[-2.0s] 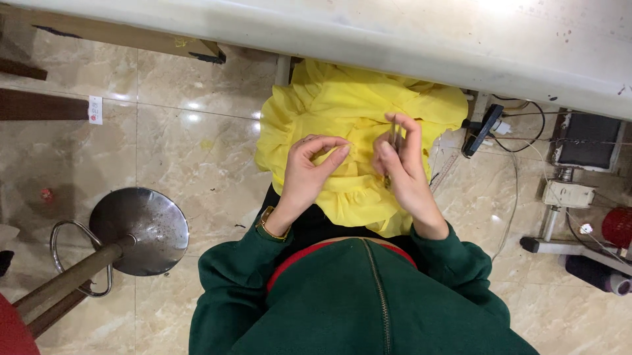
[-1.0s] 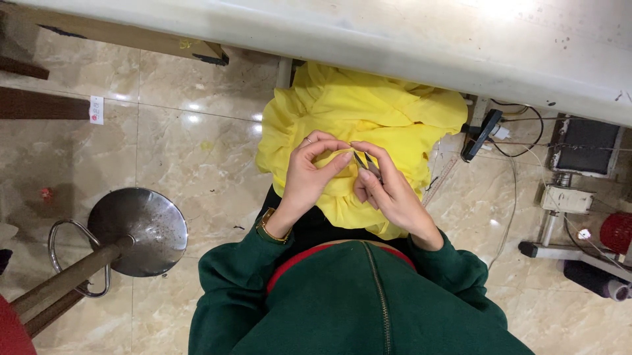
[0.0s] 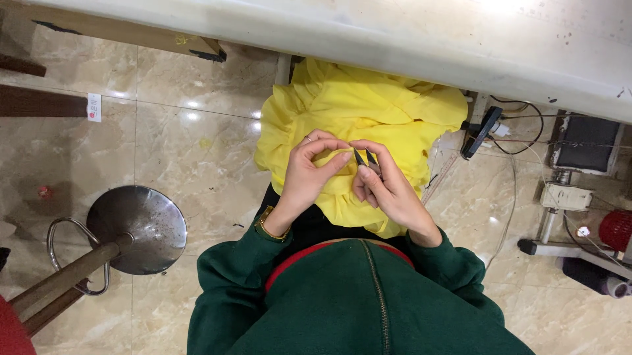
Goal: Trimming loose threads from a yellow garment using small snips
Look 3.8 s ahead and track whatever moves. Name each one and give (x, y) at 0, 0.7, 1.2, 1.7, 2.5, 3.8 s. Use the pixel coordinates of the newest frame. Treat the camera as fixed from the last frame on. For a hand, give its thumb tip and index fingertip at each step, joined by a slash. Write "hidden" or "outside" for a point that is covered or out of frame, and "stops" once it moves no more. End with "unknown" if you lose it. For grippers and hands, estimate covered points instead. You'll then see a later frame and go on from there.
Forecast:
small metal thread snips: (368, 165) (384, 161) (384, 154) (422, 142) (600, 148) (480, 138)
left hand: (351, 156)/(349, 149) (354, 156)/(352, 150) (357, 159)/(354, 153) (357, 158)/(355, 152) (356, 164)/(349, 138) (279, 147)/(269, 132)
right hand: (364, 168)/(353, 145) (360, 160)/(365, 152) (363, 153)/(366, 152) (406, 137)/(405, 139) (580, 130)/(579, 122) (467, 126)/(466, 117)

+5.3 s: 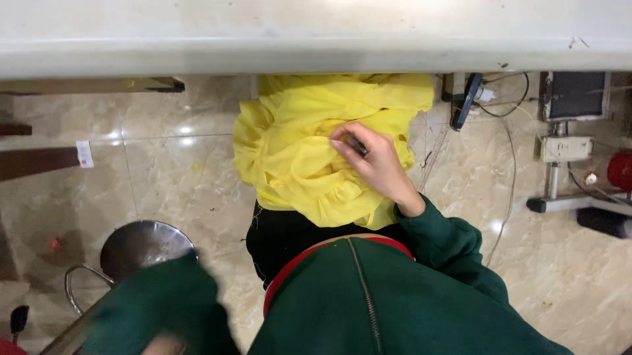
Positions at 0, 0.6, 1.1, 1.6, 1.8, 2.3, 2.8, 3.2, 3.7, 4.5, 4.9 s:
small metal thread snips: (357, 145) (385, 168) (399, 158) (379, 197) (345, 211) (340, 133) (344, 142) (368, 115) (385, 141) (407, 109) (392, 143)
left hand: (317, 163)/(306, 140) (315, 158)/(298, 137) (286, 137)/(286, 140) (297, 149)/(279, 143) (333, 165)/(322, 159) (330, 160)/(310, 155) (323, 160)/(319, 161) (354, 216)/(353, 202) (321, 192)/(309, 166) (289, 134)/(296, 129) (248, 149)/(256, 146)
right hand: (334, 147)/(333, 136) (355, 171)/(357, 138) (372, 161)/(383, 158) (352, 204)/(349, 201) (327, 219)/(323, 217) (315, 145)/(312, 125) (319, 144)/(321, 143) (352, 114)/(350, 94) (363, 148)/(366, 142) (381, 107)/(373, 109) (371, 143)/(366, 142)

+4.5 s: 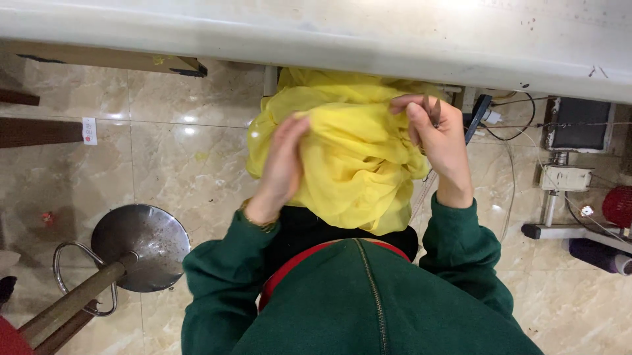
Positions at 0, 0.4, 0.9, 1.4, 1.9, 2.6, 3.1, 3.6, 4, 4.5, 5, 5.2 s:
small metal thread snips: (433, 111) (411, 144) (416, 138) (431, 133) (356, 134) (383, 141) (435, 162) (419, 135) (421, 135) (410, 137) (417, 142) (432, 137)
left hand: (309, 121)/(317, 118) (266, 133)/(274, 130) (299, 119)/(304, 122) (333, 146)/(331, 116) (341, 151)/(340, 123) (330, 145)/(339, 127) (340, 167)/(347, 165) (350, 149)/(340, 157) (352, 146)/(334, 141) (332, 135)/(336, 127) (326, 135)/(304, 112) (326, 139)/(306, 139)
right hand: (406, 106)/(398, 107) (390, 142)/(384, 140) (391, 138)/(395, 140) (411, 124)/(421, 110) (333, 136)/(342, 124) (354, 138)/(352, 137) (426, 175)/(414, 168) (386, 132)/(398, 131) (390, 131)/(402, 125) (375, 137)/(394, 117) (384, 133)/(384, 120) (407, 126)/(404, 124)

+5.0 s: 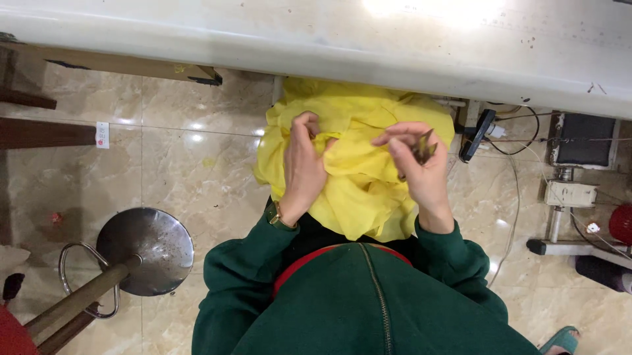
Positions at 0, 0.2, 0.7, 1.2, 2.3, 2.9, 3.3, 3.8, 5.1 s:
small metal thread snips: (423, 149) (437, 145) (417, 151) (405, 151) (405, 150) (385, 173) (397, 165) (403, 144) (354, 183)
left hand: (334, 141)/(314, 119) (334, 145)/(316, 144) (367, 160)/(349, 167) (306, 135)/(319, 122) (315, 121)/(339, 118) (294, 117)/(320, 104) (320, 134)/(334, 135) (374, 197)/(366, 180) (333, 97)/(337, 89)
right hand: (390, 139)/(391, 127) (413, 134)/(410, 132) (406, 139)/(393, 121) (385, 149)/(378, 132) (386, 137)/(377, 134) (360, 175)/(360, 170) (370, 157)/(370, 143) (381, 136)/(376, 119) (346, 188)/(337, 169)

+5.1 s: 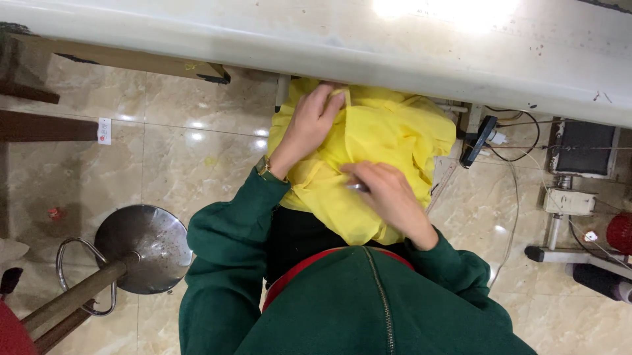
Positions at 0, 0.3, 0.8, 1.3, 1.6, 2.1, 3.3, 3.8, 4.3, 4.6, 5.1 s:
yellow ruffled garment: (357, 153) (358, 154) (369, 167) (358, 162) (357, 161) (349, 160) stops
small metal thread snips: (358, 185) (408, 181) (442, 160) (473, 141) (451, 162) (384, 152) (393, 149) (393, 151) (390, 160) (389, 159) (386, 165)
left hand: (340, 100)/(344, 92) (324, 93)/(329, 74) (361, 176)/(370, 171) (328, 134)/(330, 132) (328, 131)/(331, 131) (337, 144)/(336, 136) (349, 154)/(343, 145) (350, 153)/(351, 149) (354, 153)/(352, 148) (353, 153)/(349, 148) (349, 150)/(350, 152)
right hand: (350, 190)/(342, 172) (393, 181)/(387, 175) (512, 164)/(502, 171) (457, 135)/(463, 120) (427, 149)/(426, 140) (359, 149)/(355, 147) (369, 142)/(365, 145) (369, 144)/(366, 144) (363, 161)/(358, 140) (366, 158)/(366, 149) (369, 156)/(369, 154)

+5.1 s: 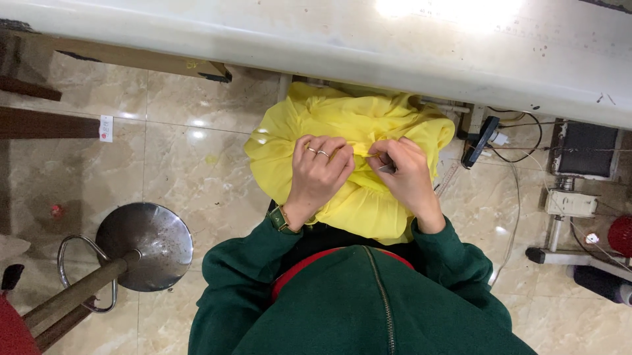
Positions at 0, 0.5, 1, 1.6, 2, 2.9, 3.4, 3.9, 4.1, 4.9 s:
small metal thread snips: (387, 165) (386, 163) (400, 154) (417, 145) (380, 183) (394, 167) (402, 154) (376, 154) (380, 154) (393, 152)
left hand: (350, 150)/(351, 152) (352, 150)/(351, 151) (355, 155)/(351, 154) (357, 153)/(358, 149) (358, 153)/(360, 151) (358, 152)/(354, 155) (355, 157)/(351, 158) (352, 173)/(357, 167) (354, 171)/(358, 163) (359, 165)/(360, 162)
right hand: (370, 156)/(370, 154) (371, 154)/(377, 156) (371, 152)/(381, 142) (402, 135)/(395, 129) (369, 189)/(374, 164) (372, 160)/(380, 161) (378, 144)/(386, 154) (357, 159)/(359, 154) (359, 155)/(361, 153) (377, 142)/(377, 149)

